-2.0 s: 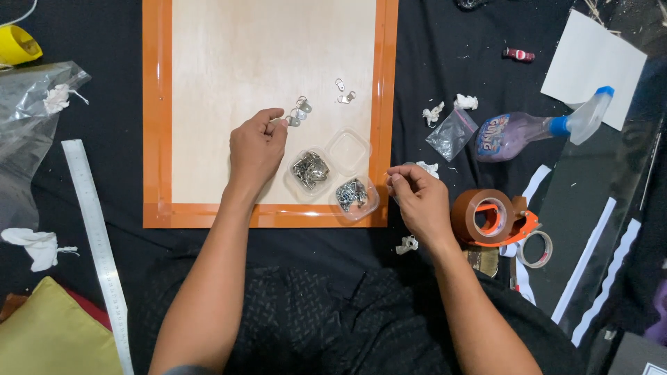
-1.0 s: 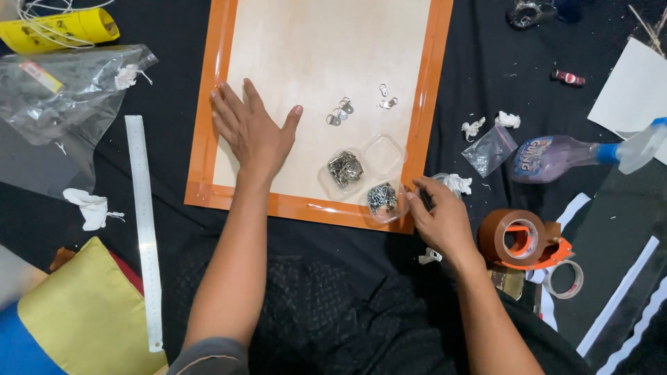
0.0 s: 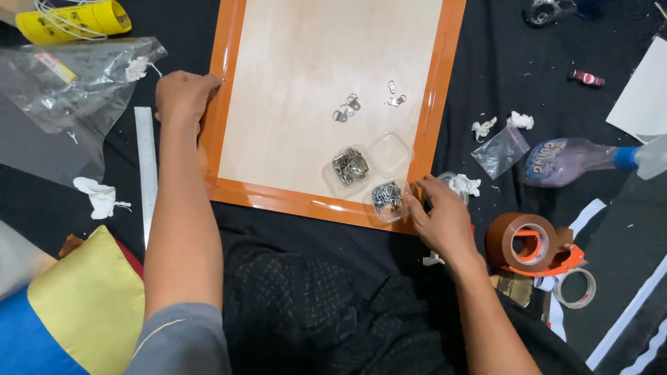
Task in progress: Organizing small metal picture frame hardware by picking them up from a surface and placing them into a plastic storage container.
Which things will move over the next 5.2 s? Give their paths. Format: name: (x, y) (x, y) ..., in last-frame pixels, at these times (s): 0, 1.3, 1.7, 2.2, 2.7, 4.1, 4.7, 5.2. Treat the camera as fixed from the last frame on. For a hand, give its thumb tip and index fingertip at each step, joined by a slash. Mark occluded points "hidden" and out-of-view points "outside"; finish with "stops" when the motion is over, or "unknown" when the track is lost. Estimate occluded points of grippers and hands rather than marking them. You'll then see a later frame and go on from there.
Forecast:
left hand: (214, 83)/(206, 86) (217, 89)/(209, 96) (221, 75)/(209, 91) (221, 99)/(189, 82) (335, 121)/(325, 108) (315, 124)/(315, 120) stops
right hand: (407, 195)/(417, 180) (410, 197)/(419, 185) (410, 196)/(420, 185) (429, 191)/(431, 177) (460, 189)/(456, 174) (455, 193)/(445, 183) stops

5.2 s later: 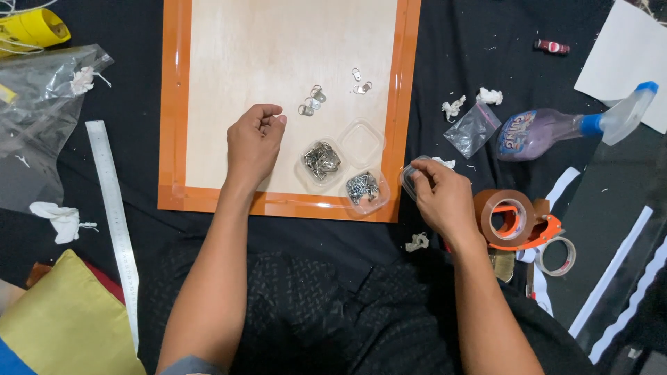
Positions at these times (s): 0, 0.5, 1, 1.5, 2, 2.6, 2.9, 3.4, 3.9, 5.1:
left hand: (279, 121)/(279, 114) (283, 123)/(283, 116) (283, 124)/(283, 117) (283, 124)/(284, 117) (283, 124)/(284, 118) (283, 124)/(284, 118) (283, 124)/(284, 117) (284, 122)/(284, 117) (281, 122)/(284, 124) (283, 124)/(286, 125)
right hand: (421, 175)/(413, 166) (419, 174)/(411, 167) (418, 178)/(411, 176) (417, 177)/(410, 175) (416, 177)/(410, 175) (416, 177)/(410, 175) (434, 175)/(425, 170) (450, 174)/(448, 170) (432, 176)/(430, 172) (426, 177)/(427, 171)

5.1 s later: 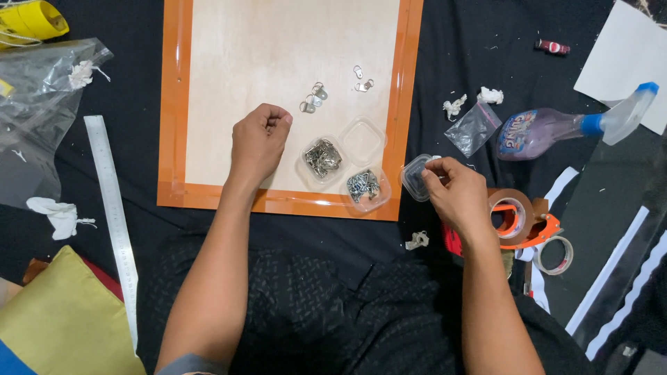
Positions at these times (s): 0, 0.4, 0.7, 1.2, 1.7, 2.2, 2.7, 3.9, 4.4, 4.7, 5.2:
left hand: (283, 121)/(287, 123) (284, 121)/(286, 123) (284, 121)/(286, 123) (293, 124)/(293, 126) (294, 117)/(291, 124) (287, 109)/(285, 116) (289, 116)/(287, 122) (298, 121)/(300, 126) (302, 122)/(303, 127) stops
right hand: (427, 175)/(428, 170) (427, 176)/(428, 170) (428, 175)/(428, 170) (416, 180)/(417, 178) (376, 190)/(385, 185) (378, 193)/(388, 181) (384, 200)/(392, 176) (378, 201)/(387, 180) (380, 200)/(388, 177) stops

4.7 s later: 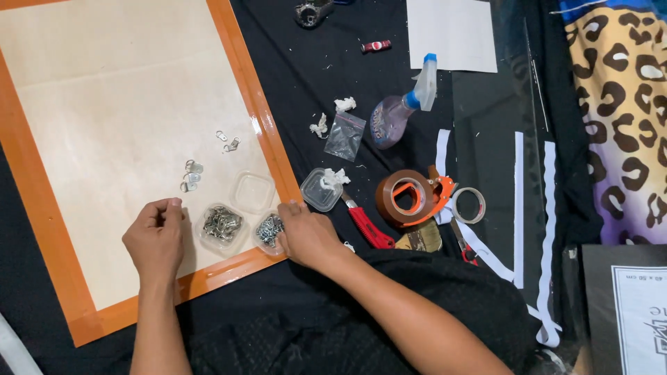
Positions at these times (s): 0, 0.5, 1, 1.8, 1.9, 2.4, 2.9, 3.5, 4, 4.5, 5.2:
left hand: (172, 202)/(177, 207) (168, 202)/(176, 206) (179, 205)/(180, 205) (204, 224)/(195, 216) (204, 224)/(194, 217) (210, 228)/(200, 218) (210, 223)/(200, 219) (210, 225)/(198, 224) (194, 215)/(195, 210) (166, 203)/(166, 193) (173, 205)/(175, 198)

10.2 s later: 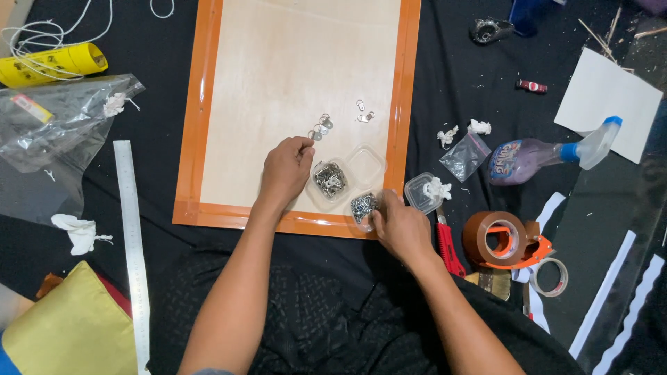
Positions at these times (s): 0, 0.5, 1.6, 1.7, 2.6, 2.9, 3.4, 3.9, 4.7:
small metal D-ring hanger: (315, 135) (315, 135) (315, 135) (315, 135) (315, 135) (315, 135) (315, 135) (315, 135) (310, 153)
left hand: (310, 152)/(312, 147) (309, 152)/(312, 147) (310, 152)/(312, 147) (310, 152)/(313, 146) (310, 151)/(312, 146) (310, 152)/(312, 147) (311, 151)/(306, 135) (304, 158)/(298, 136) (316, 159)/(308, 146)

